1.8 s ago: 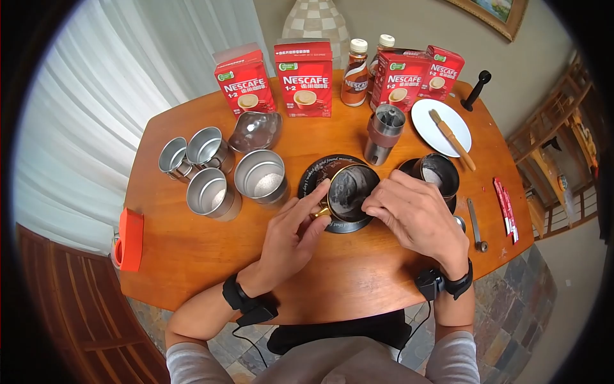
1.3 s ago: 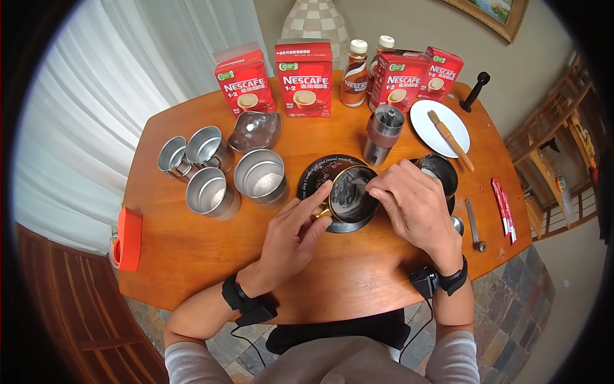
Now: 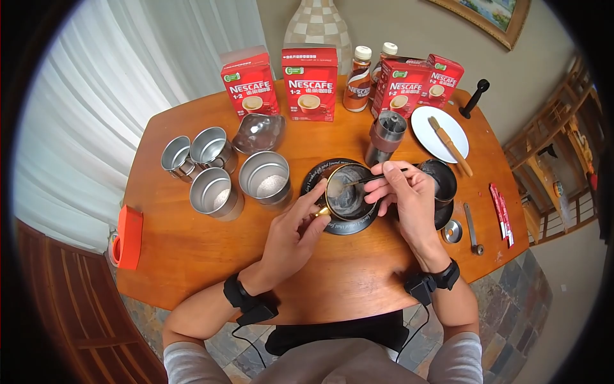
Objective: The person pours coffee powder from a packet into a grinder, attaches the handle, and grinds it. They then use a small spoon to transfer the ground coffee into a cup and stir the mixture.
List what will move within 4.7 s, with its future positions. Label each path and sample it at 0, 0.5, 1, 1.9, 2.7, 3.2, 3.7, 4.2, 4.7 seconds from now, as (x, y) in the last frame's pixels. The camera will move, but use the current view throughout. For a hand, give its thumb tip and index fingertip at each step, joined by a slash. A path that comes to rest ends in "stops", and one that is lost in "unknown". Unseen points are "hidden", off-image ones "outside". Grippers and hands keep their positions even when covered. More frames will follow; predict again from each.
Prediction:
small spoon with black handle: (365, 180) (367, 177) (311, 153) (228, 181) (244, 157) (266, 180) (270, 178) (271, 180) (218, 194)
left hand: (324, 221)/(321, 182) (323, 212)/(315, 177) (321, 209)/(315, 176) (320, 211)/(319, 186) (323, 210)/(321, 185) (318, 228)/(316, 197) (232, 207)/(184, 174) (230, 210)/(194, 183) (240, 205)/(210, 170)
right hand: (389, 161)/(372, 170) (399, 158)/(382, 165) (346, 130)/(330, 138) (237, 188)/(233, 180) (257, 156)/(256, 149) (273, 172)/(277, 168) (270, 166)/(280, 165) (271, 162)/(280, 160) (232, 195)/(236, 188)

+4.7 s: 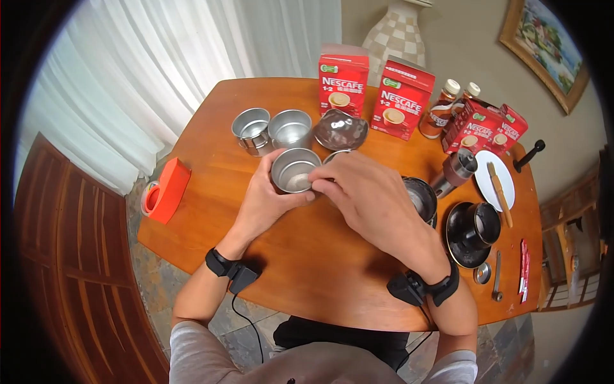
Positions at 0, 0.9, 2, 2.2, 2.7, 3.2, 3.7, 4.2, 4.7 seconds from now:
small spoon with black handle: (309, 179) (297, 169) (354, 180) (357, 179) hidden hidden hidden hidden hidden
larger steel cup: (336, 161) (336, 161) (336, 161) (336, 161) (339, 180) (343, 175) (338, 172) (338, 171) (333, 173)
left hand: (313, 194)/(288, 151) (313, 201)/(285, 155) (304, 186)/(270, 142) (319, 200)/(311, 156) (350, 203)/(360, 145) (351, 201)/(355, 141) (355, 200)/(355, 139) (353, 201)/(357, 136) (349, 200)/(354, 141)
right hand: (324, 184)/(329, 178) (303, 168)/(307, 169) (358, 164)/(362, 163) (362, 166)/(366, 166) (349, 182)/(355, 176) (357, 181)/(364, 173) (345, 180)/(350, 170) (353, 186)/(359, 175) (336, 178)/(346, 168)

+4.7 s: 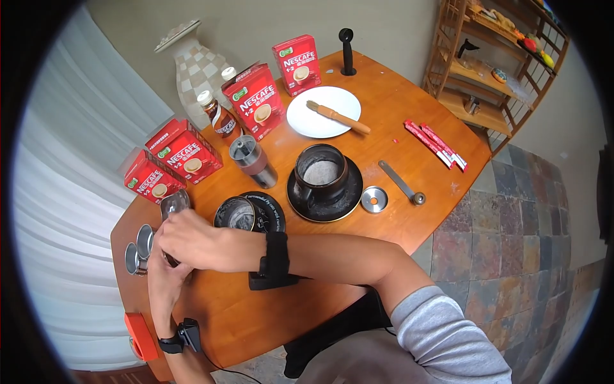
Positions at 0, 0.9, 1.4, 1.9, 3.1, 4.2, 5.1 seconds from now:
small spoon with black handle: hidden hidden hidden (171, 232) hidden (179, 247) (234, 230)
larger steel cup: (173, 256) (173, 261) (182, 253) (191, 246) stops
left hand: (198, 261)/(169, 222) (194, 260)/(173, 227) (182, 260)/(162, 245) (162, 263)/(155, 257) (149, 270)/(145, 263) (160, 269)/(156, 263) (161, 270)/(159, 266)
right hand: (180, 256)/(179, 245) (181, 257)/(175, 249) (178, 255)/(176, 251) (154, 227)/(162, 224) (170, 248)/(171, 240) (155, 235)/(162, 233) (246, 163)/(255, 159)

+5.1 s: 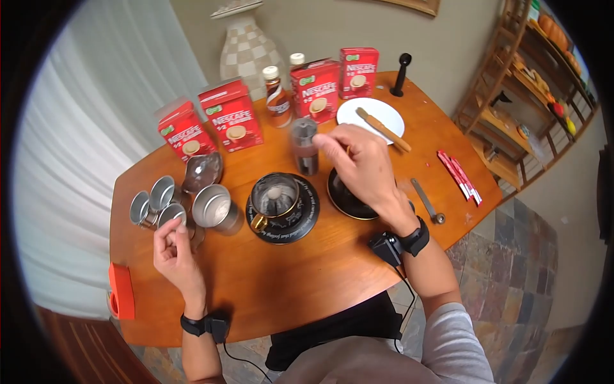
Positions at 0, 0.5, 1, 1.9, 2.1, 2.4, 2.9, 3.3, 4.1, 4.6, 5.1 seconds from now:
small spoon with black handle: (274, 204) (274, 204) (274, 204) (274, 204) (274, 204) (276, 199) (278, 189) (379, 149) (368, 163) stops
black ceramic mug: (352, 187) (352, 187) (364, 173) stops
left hand: (180, 226)/(178, 220) (179, 226)/(178, 221) (181, 232)/(178, 228) (321, 274)/(326, 260) (356, 271)/(360, 259) (348, 259)/(348, 256) (350, 251)/(350, 243) (348, 227)/(338, 194) (352, 194)/(349, 206) stops
right hand: (320, 141)/(325, 141) (363, 164)/(369, 140) (368, 195)/(363, 143) (351, 185)/(353, 138) (309, 212)/(303, 184) (269, 235)/(264, 217) (281, 173)/(283, 169) (384, 119)/(380, 140) (373, 136)/(376, 148) stops

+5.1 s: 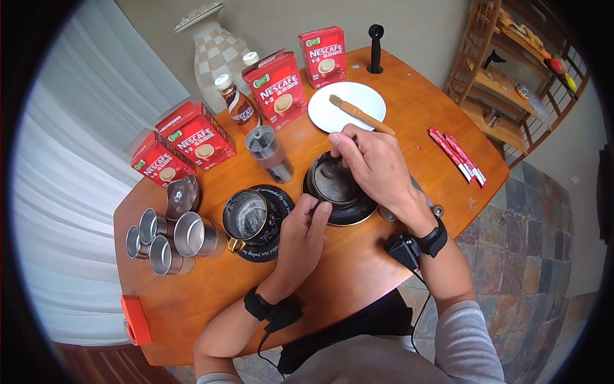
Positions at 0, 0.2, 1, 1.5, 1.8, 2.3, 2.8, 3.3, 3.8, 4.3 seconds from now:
right hand: (333, 136)/(340, 150) (335, 135)/(341, 150) (331, 138)/(339, 151) (328, 143)/(336, 153) (327, 145)/(337, 154) (327, 146)/(339, 155) (328, 144)/(338, 155) (327, 143)/(338, 156) (326, 146)/(336, 157) (319, 160)/(332, 164)

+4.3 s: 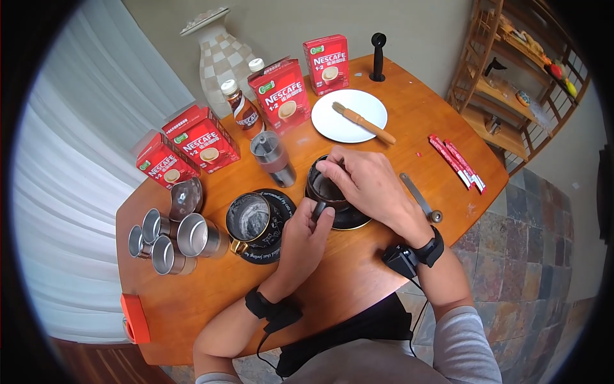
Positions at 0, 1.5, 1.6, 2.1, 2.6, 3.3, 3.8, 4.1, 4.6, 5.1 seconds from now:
right hand: (322, 165)/(334, 170) (329, 153)/(338, 163) (329, 152)/(338, 163) (328, 154)/(338, 162) (324, 165)/(335, 169) (322, 167)/(333, 170) (321, 169)/(337, 174) (320, 174)/(333, 174) stops

